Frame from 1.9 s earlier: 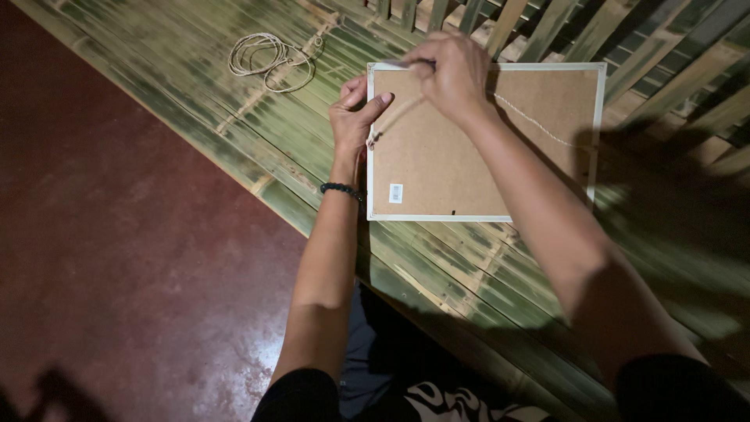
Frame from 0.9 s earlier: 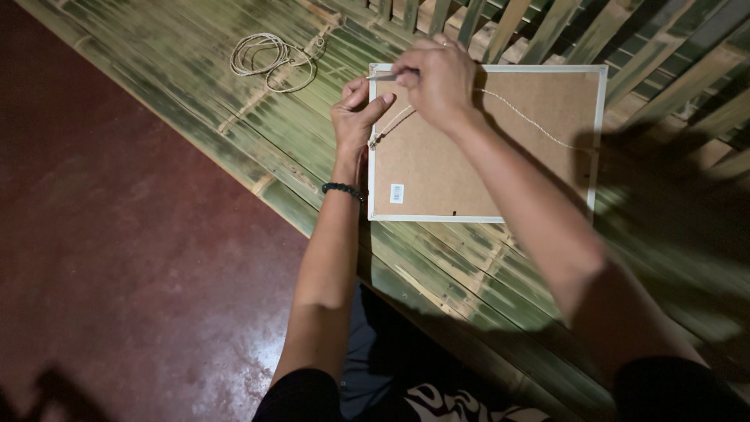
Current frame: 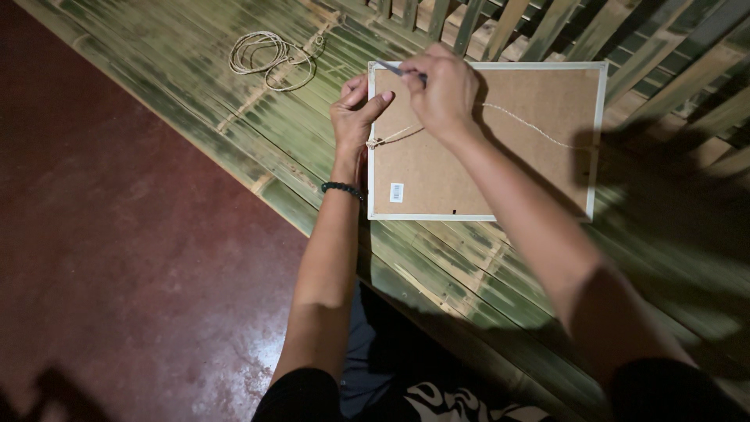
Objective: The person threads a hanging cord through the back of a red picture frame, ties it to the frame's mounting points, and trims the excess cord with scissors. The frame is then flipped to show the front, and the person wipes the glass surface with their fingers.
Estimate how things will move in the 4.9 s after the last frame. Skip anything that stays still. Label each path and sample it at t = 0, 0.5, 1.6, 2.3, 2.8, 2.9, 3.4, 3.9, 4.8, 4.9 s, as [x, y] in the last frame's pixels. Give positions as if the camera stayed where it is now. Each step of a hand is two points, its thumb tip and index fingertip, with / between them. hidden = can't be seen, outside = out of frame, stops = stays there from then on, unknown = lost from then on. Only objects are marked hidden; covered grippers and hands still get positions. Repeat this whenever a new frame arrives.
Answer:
small dark-handled scissors: [401, 73] [399, 81] [397, 80] [419, 67] [418, 63] [413, 72] [428, 62] [444, 51] [427, 46] [432, 50]
right hand: [409, 73]/[406, 68] [403, 83]/[399, 78] [408, 81]/[399, 77] [423, 67]/[418, 64] [424, 71]/[419, 59] [424, 74]/[418, 68] [412, 60]/[403, 55] [445, 55]/[449, 47] [434, 54]/[426, 42] [440, 59]/[437, 50]

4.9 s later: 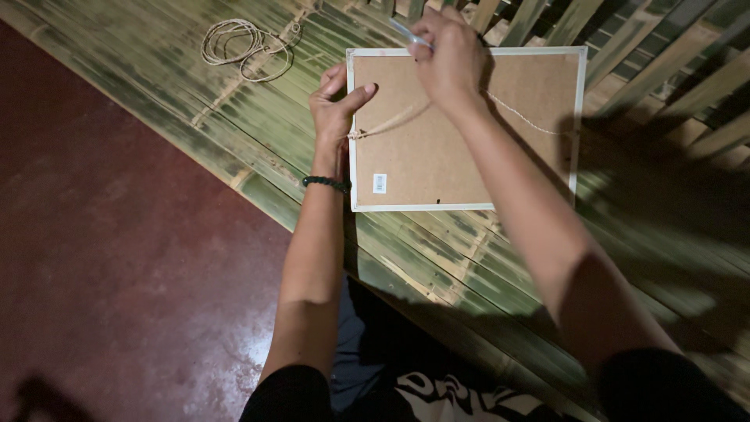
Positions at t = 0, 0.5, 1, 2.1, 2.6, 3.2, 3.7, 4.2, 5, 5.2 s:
picture frame with brown backing and hanging cord: [464, 130] [463, 128] [460, 131] [460, 130] [462, 130] [463, 131] [461, 131] [461, 132] [447, 117] [454, 124]
small dark-handled scissors: [412, 36] [449, 50] [497, 53] [438, 65] [377, 67] [386, 62] [496, 38] [446, 43] [512, 36] [518, 41]
left hand: [373, 89]/[361, 67] [365, 84]/[355, 65] [363, 87]/[354, 69] [363, 87]/[352, 68] [363, 87]/[353, 68] [362, 86]/[354, 68] [353, 80]/[351, 66] [345, 78]/[349, 67] [309, 68]/[342, 58] [325, 70]/[350, 68]
right hand: [421, 46]/[417, 36] [469, 67]/[459, 54] [511, 74]/[505, 58] [447, 67]/[442, 58] [388, 72]/[382, 65] [398, 68]/[391, 62] [484, 49]/[493, 28] [436, 58]/[444, 43] [495, 46]/[502, 54] [506, 63]/[520, 67]

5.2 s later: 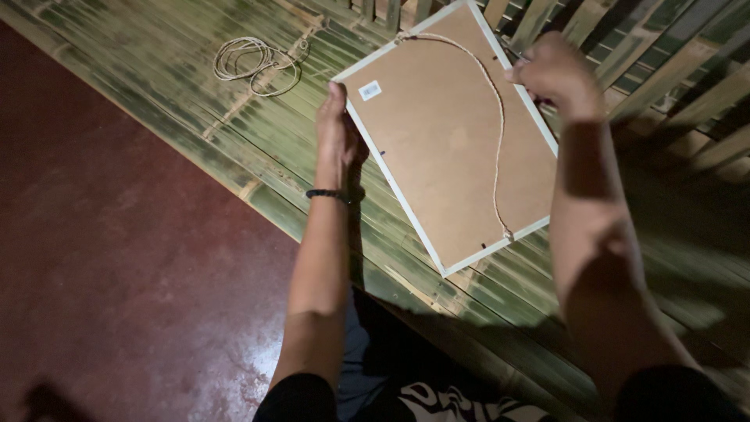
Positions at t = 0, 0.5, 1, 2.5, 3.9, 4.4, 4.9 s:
picture frame with brown backing and hanging cord: [457, 135] [455, 137] [462, 146] [462, 153] stops
small dark-handled scissors: [519, 55] [521, 56] [398, 63] [398, 72] [414, 79] stops
left hand: [332, 82]/[356, 80] [344, 84]/[353, 63] [354, 89]/[359, 68] [355, 95]/[361, 77] [353, 98]/[353, 82] stops
right hand: [507, 76]/[521, 80] [509, 74]/[524, 82] [419, 73]/[407, 61] [411, 79]/[404, 71] [426, 89]/[416, 82] stops

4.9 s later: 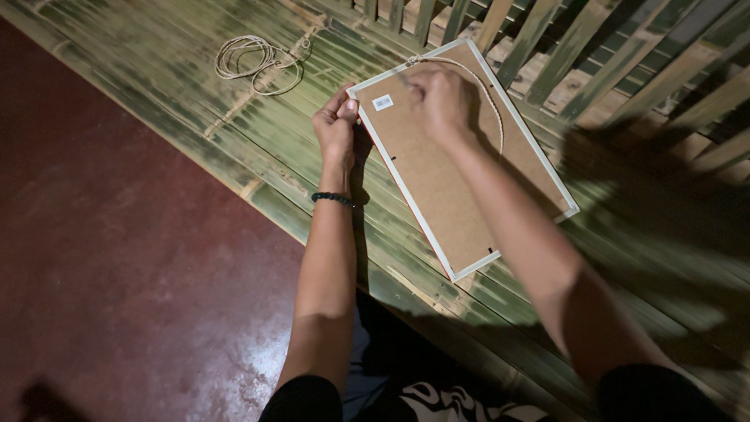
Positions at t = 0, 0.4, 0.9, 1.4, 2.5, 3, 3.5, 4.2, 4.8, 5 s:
small dark-handled scissors: [408, 82] [414, 75] [416, 77] [399, 86] [404, 81] [410, 86] [416, 81] [393, 97] [409, 92] [391, 103]
left hand: [354, 100]/[351, 84] [353, 100]/[352, 85] [353, 100]/[352, 84] [355, 99]/[353, 84] [354, 99]/[353, 83] [354, 99]/[353, 84] [354, 98]/[353, 83] [358, 94]/[352, 78] [339, 97]/[346, 86] [334, 98]/[350, 84]
right hand: [424, 90]/[414, 80] [426, 86]/[416, 80] [428, 87]/[421, 77] [406, 96]/[401, 87] [408, 85]/[401, 72] [421, 94]/[411, 81] [427, 92]/[421, 80] [409, 104]/[402, 100] [420, 91]/[410, 88] [402, 102]/[395, 93]

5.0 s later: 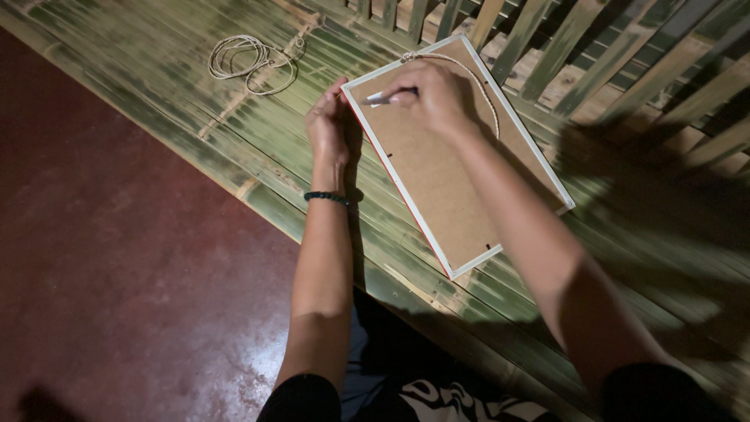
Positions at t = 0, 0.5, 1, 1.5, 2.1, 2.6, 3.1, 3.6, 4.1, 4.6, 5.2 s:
small dark-handled scissors: [386, 100] [380, 119] [385, 120] [388, 112] [398, 126] [394, 88] [392, 115] [394, 121] [390, 95] [396, 126] [376, 90]
left hand: [328, 95]/[344, 81] [325, 97]/[345, 81] [335, 96]/[345, 78] [334, 95]/[343, 78] [336, 94]/[344, 77] [332, 90]/[342, 76] [349, 96]/[344, 79] stops
right hand: [396, 99]/[389, 90] [392, 111]/[383, 103] [399, 121]/[389, 113] [400, 115]/[388, 107] [411, 120]/[397, 115] [406, 91]/[402, 83] [405, 114]/[393, 104] [407, 116]/[393, 108] [400, 91]/[390, 82] [407, 125]/[395, 118] [389, 91]/[380, 81]

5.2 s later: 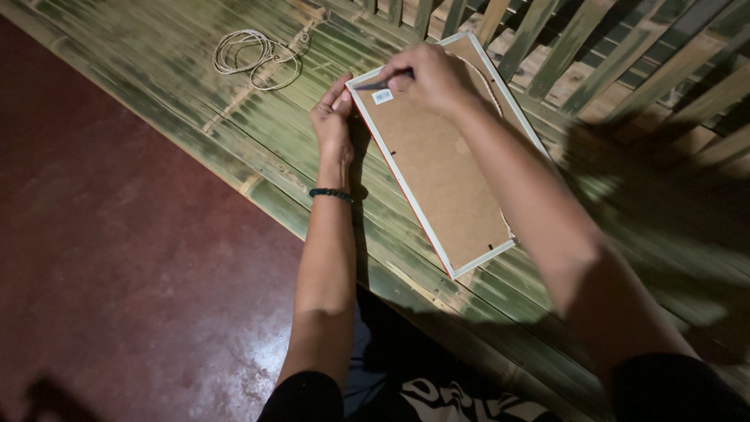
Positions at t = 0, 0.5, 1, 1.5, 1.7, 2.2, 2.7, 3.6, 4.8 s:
picture frame with brown backing and hanging cord: [459, 151] [458, 149] [450, 144] [451, 144] [451, 144] [442, 142] stops
small dark-handled scissors: [380, 84] [406, 118] [404, 157] [403, 159] [405, 106] [420, 123] [396, 139] [415, 103] [402, 106]
left hand: [349, 92]/[349, 75] [371, 103]/[346, 71] [358, 92]/[337, 71] [357, 94]/[337, 73] [357, 91]/[338, 71] [355, 96]/[327, 68] [353, 93]/[329, 66] [355, 99]/[330, 67] [351, 93]/[330, 64]
right hand: [393, 85]/[384, 76] [419, 113]/[405, 108] [414, 156]/[408, 144] [412, 162]/[405, 150] [410, 114]/[411, 104] [426, 129]/[428, 116] [399, 145]/[397, 135] [422, 110]/[421, 102] [412, 113]/[408, 103]

